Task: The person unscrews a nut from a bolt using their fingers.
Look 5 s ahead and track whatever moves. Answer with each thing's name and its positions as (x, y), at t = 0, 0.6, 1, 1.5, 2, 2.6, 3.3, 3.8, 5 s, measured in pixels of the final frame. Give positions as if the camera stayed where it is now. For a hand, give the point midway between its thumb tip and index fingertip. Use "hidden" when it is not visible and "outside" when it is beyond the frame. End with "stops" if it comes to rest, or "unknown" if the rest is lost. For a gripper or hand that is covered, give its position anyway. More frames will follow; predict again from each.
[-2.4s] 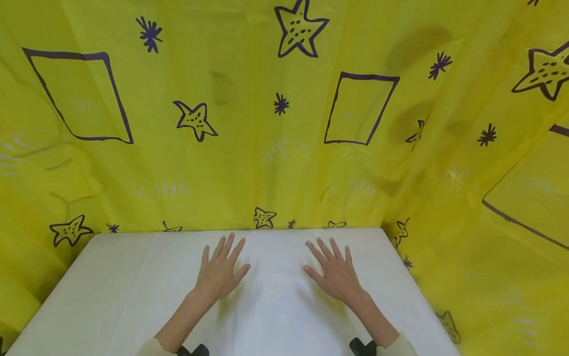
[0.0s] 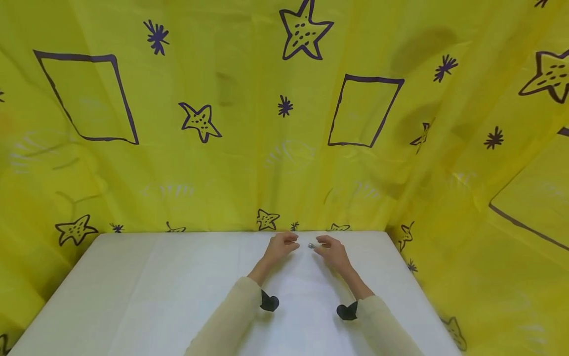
silver metal bolt: (311, 245) (312, 246) (311, 246) (310, 246) (308, 246) (304, 242) (294, 242) (288, 248) (266, 261)
silver hex nut: (310, 245) (311, 246) (311, 246) (311, 246) (309, 246) (304, 242) (296, 242) (290, 248) (268, 262)
left hand: (303, 242) (310, 244) (314, 244) (313, 246) (311, 247) (308, 243) (299, 242) (292, 250) (270, 263)
right hand: (321, 245) (319, 247) (319, 248) (318, 248) (315, 247) (311, 244) (302, 243) (296, 250) (273, 264)

